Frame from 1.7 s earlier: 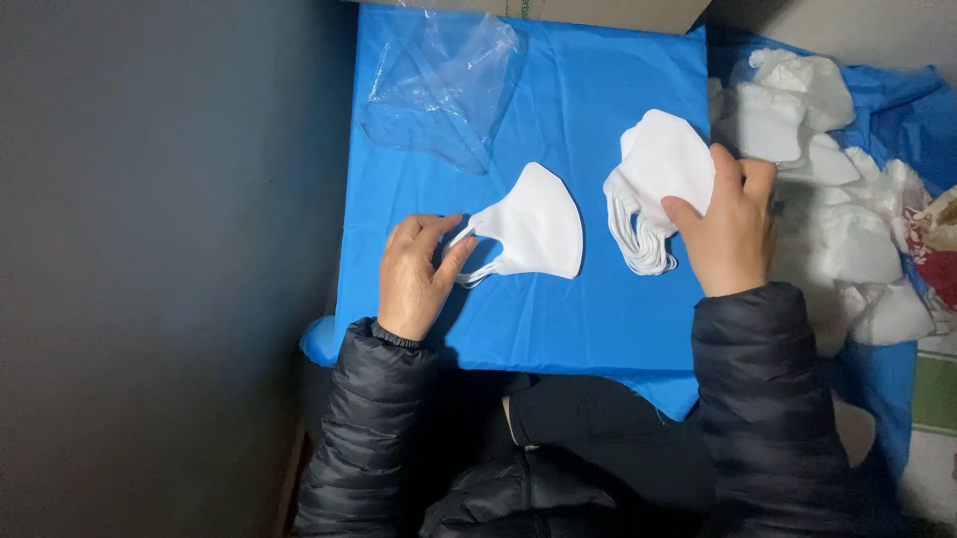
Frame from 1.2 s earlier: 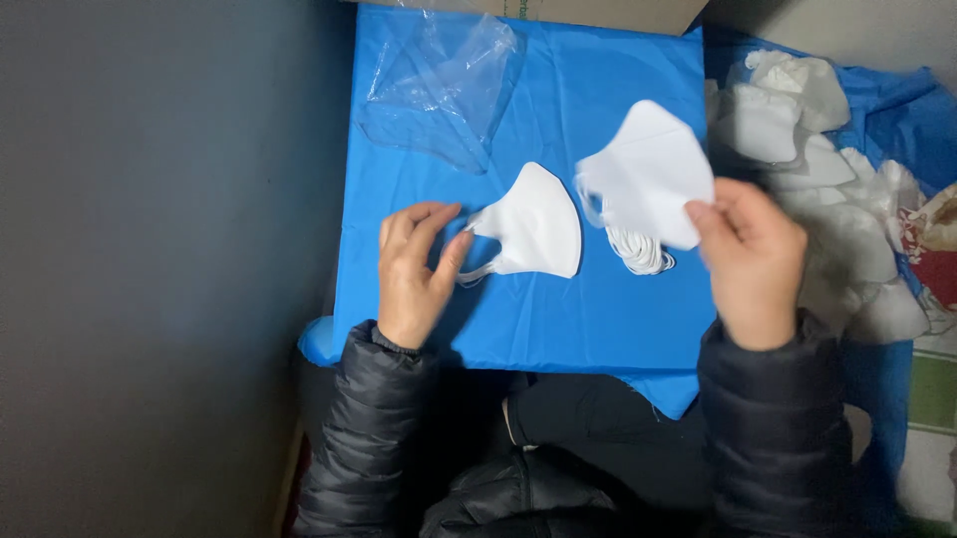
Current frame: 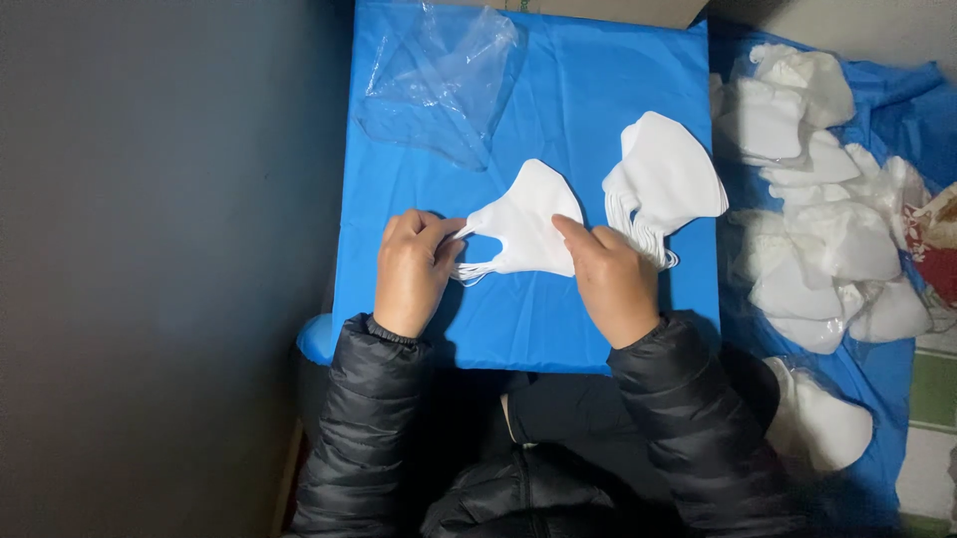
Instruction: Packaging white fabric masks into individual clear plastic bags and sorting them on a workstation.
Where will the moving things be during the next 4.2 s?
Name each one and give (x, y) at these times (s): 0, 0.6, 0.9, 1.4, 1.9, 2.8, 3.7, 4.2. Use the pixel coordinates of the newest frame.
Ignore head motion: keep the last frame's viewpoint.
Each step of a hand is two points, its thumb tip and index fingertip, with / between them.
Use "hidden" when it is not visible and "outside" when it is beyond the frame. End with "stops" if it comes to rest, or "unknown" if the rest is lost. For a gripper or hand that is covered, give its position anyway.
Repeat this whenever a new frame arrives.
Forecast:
white fabric mask: (668, 172) (668, 172) (666, 166) (674, 162) (555, 217) (532, 219) stops
white fabric mask: hidden hidden hidden hidden (670, 169) (670, 169) (666, 163) (649, 179)
left hand: (459, 247)/(461, 226) (475, 238)/(457, 214) (473, 236)/(457, 215) (469, 238)/(458, 211) (475, 230)/(464, 185) (455, 245)/(461, 227) (472, 233)/(455, 208) (467, 236)/(453, 202)
right hand: (571, 243)/(559, 219) (672, 198)/(725, 149) (672, 197)/(717, 150) (711, 186)/(722, 199) (605, 248)/(617, 190) (573, 244)/(558, 220) (676, 201)/(722, 148) (700, 206)/(706, 191)

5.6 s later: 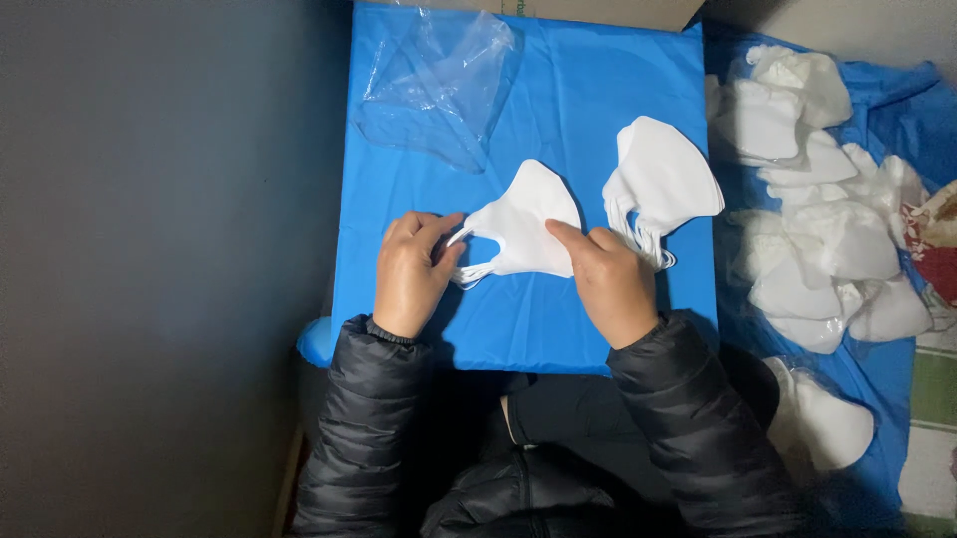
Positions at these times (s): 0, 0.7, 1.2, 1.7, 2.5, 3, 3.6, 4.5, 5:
white fabric mask: (667, 173) (667, 173) (663, 167) (578, 229) (532, 217) (533, 219) (535, 211) stops
white fabric mask: hidden hidden hidden (668, 172) (668, 172) (668, 172) (668, 172) (663, 170) (605, 203)
left hand: (459, 248)/(458, 224) (472, 239)/(455, 212) (471, 240)/(454, 212) (529, 276)/(506, 197) (467, 247)/(463, 216) (468, 246)/(458, 213) (457, 227)/(446, 204) (458, 228)/(447, 205) (505, 257)/(483, 185)
right hand: (576, 245)/(555, 225) (678, 194)/(723, 145) (691, 189)/(709, 162) (621, 262)/(630, 221) (570, 238)/(558, 209) (576, 242)/(559, 218) (676, 200)/(723, 152) (676, 202)/(707, 161) (651, 242)/(657, 207)

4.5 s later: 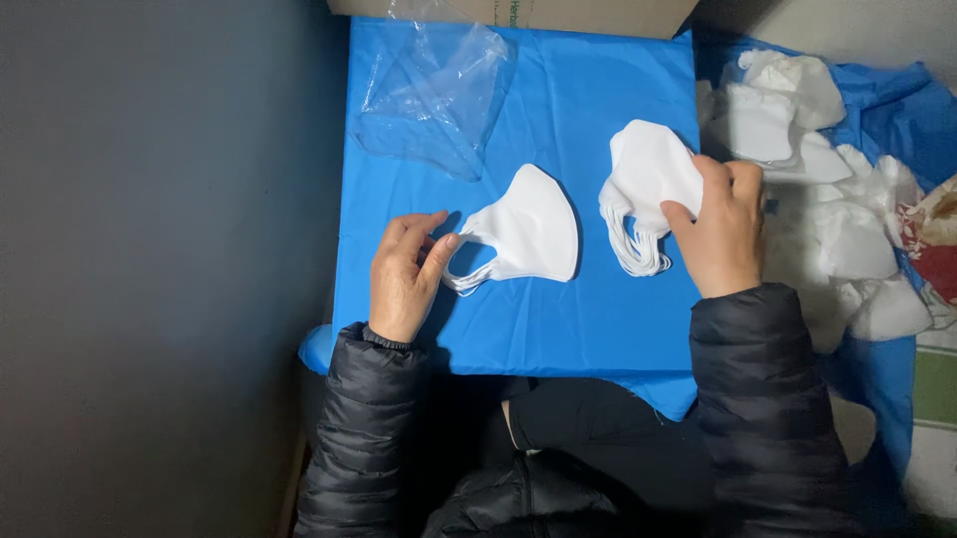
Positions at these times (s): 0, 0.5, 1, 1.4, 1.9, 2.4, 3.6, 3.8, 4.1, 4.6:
white fabric mask: (655, 175) (597, 209) (533, 220) (527, 223) (527, 225) (530, 224) hidden hidden hidden hidden
white fabric mask: hidden (656, 176) (656, 176) (656, 176) (656, 176) (656, 176) (542, 230) (544, 218) (528, 220) (527, 223)
left hand: (455, 236)/(444, 213) (500, 263)/(477, 194) (461, 234)/(461, 209) (464, 254)/(462, 224) (464, 252)/(458, 221) (472, 243)/(455, 215) (500, 275)/(473, 204) (456, 235)/(450, 198) (459, 239)/(457, 213) (455, 250)/(463, 230)
right hand: (670, 206)/(699, 166) (644, 246)/(649, 211) (575, 247)/(588, 195) (568, 243)/(563, 208) (569, 248)/(556, 223) (675, 202)/(692, 167) (596, 260)/(608, 208) (593, 248)/(606, 197) (576, 241)/(576, 204) (572, 245)/(553, 223)

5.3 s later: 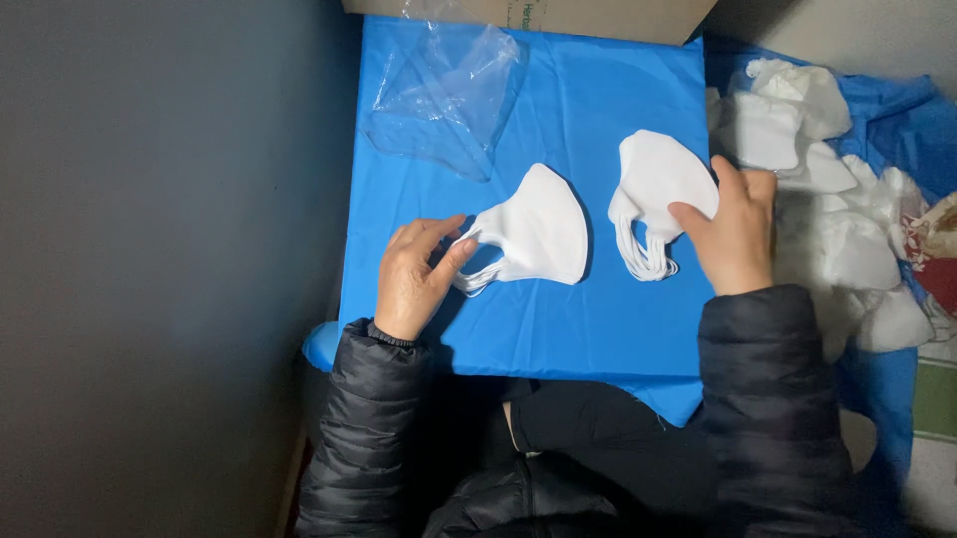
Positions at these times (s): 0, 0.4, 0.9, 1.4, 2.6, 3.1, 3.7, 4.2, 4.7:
white fabric mask: (664, 182) (665, 181) (636, 199) (548, 225) (538, 226) (538, 226) (538, 226) hidden hidden
white fabric mask: hidden hidden hidden (667, 184) (667, 184) (663, 182) (654, 198) (551, 231) (533, 223)
left hand: (476, 244)/(463, 219) (469, 237)/(461, 216) (470, 244)/(471, 215) (464, 227)/(460, 195) (477, 249)/(466, 220) (469, 245)/(463, 219) (462, 236)/(457, 208) (469, 228)/(468, 198) (467, 245)/(470, 219)
right hand: (676, 206)/(719, 164) (677, 208)/(714, 167) (680, 229)/(688, 208) (590, 255)/(607, 205) (614, 234)/(619, 210) (682, 210)/(712, 163) (703, 217)/(710, 207) (597, 255)/(609, 212) (578, 243)/(570, 214)

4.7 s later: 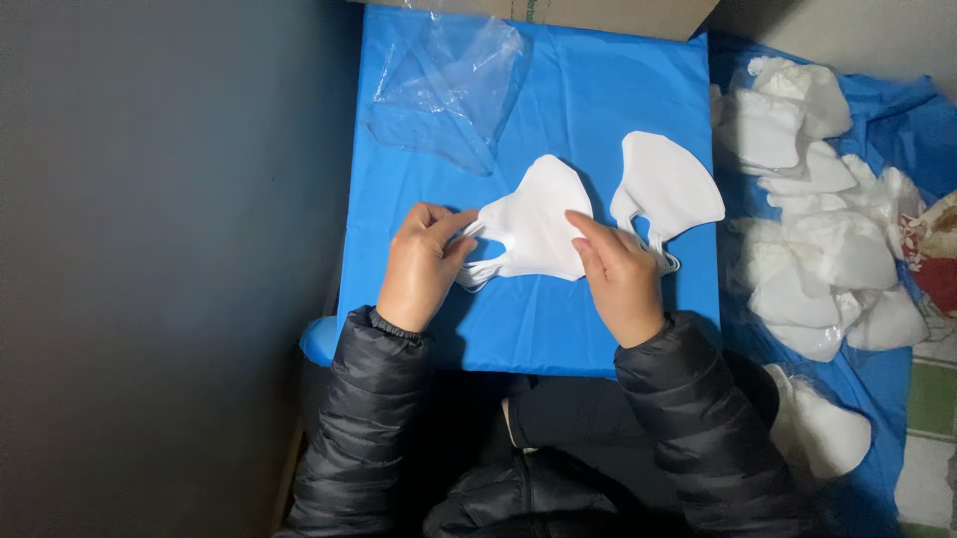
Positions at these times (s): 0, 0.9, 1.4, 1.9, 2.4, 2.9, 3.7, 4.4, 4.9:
white fabric mask: (668, 184) (668, 184) (667, 182) (605, 215) (553, 215) (544, 221) (545, 221) (545, 221) hidden
white fabric mask: hidden hidden hidden (671, 180) (671, 180) (671, 180) (671, 180) (670, 179) (567, 224)
left hand: (468, 241)/(472, 215) (477, 233)/(464, 211) (475, 232)/(462, 214) (529, 261)/(497, 181) (472, 223)/(477, 197) (468, 235)/(473, 218) (478, 226)/(464, 204) (473, 226)/(462, 203) (512, 246)/(498, 184)
right hand: (580, 240)/(573, 211) (688, 204)/(728, 157) (683, 209)/(712, 168) (660, 244)/(671, 206) (598, 235)/(603, 196) (589, 238)/(570, 217) (681, 205)/(721, 158) (703, 195)/(713, 176) (614, 251)/(629, 202)

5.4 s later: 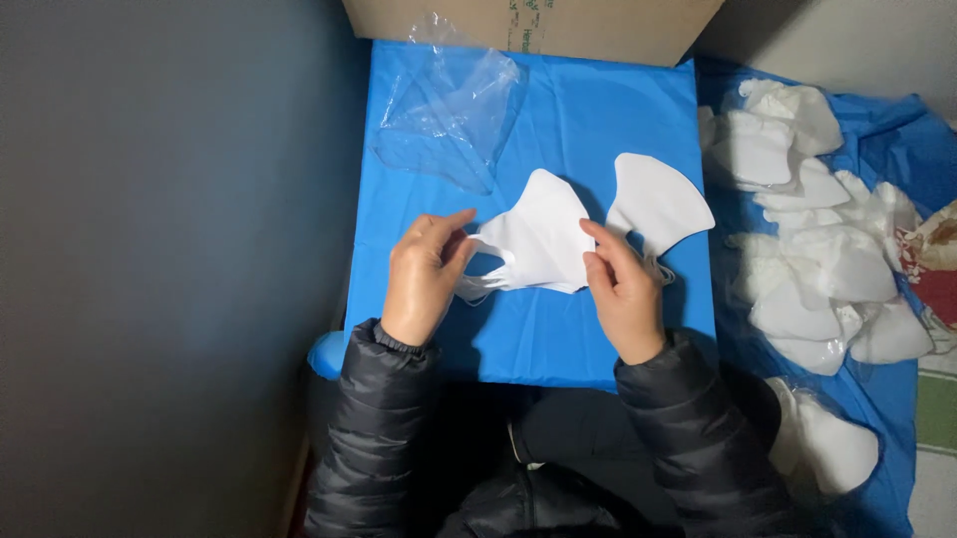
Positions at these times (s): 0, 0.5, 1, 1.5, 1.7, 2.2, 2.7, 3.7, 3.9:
white fabric mask: (659, 200) (659, 200) (659, 200) (659, 200) (655, 200) (658, 200) (561, 228) (539, 234) (541, 236)
left hand: (472, 242)/(471, 212) (468, 254)/(479, 231) (473, 255)/(475, 238) (486, 253)/(472, 227) (485, 252)/(470, 227) (472, 248)/(467, 221) (473, 249)/(471, 210) (470, 253)/(475, 232) (482, 253)/(468, 220)
right hand: (593, 255)/(585, 223) (587, 253)/(572, 227) (583, 261)/(573, 236) (673, 226)/(720, 180) (671, 223)/(707, 190) (710, 216)/(719, 208) (604, 260)/(620, 208) (578, 259)/(567, 235) (633, 232)/(632, 211)

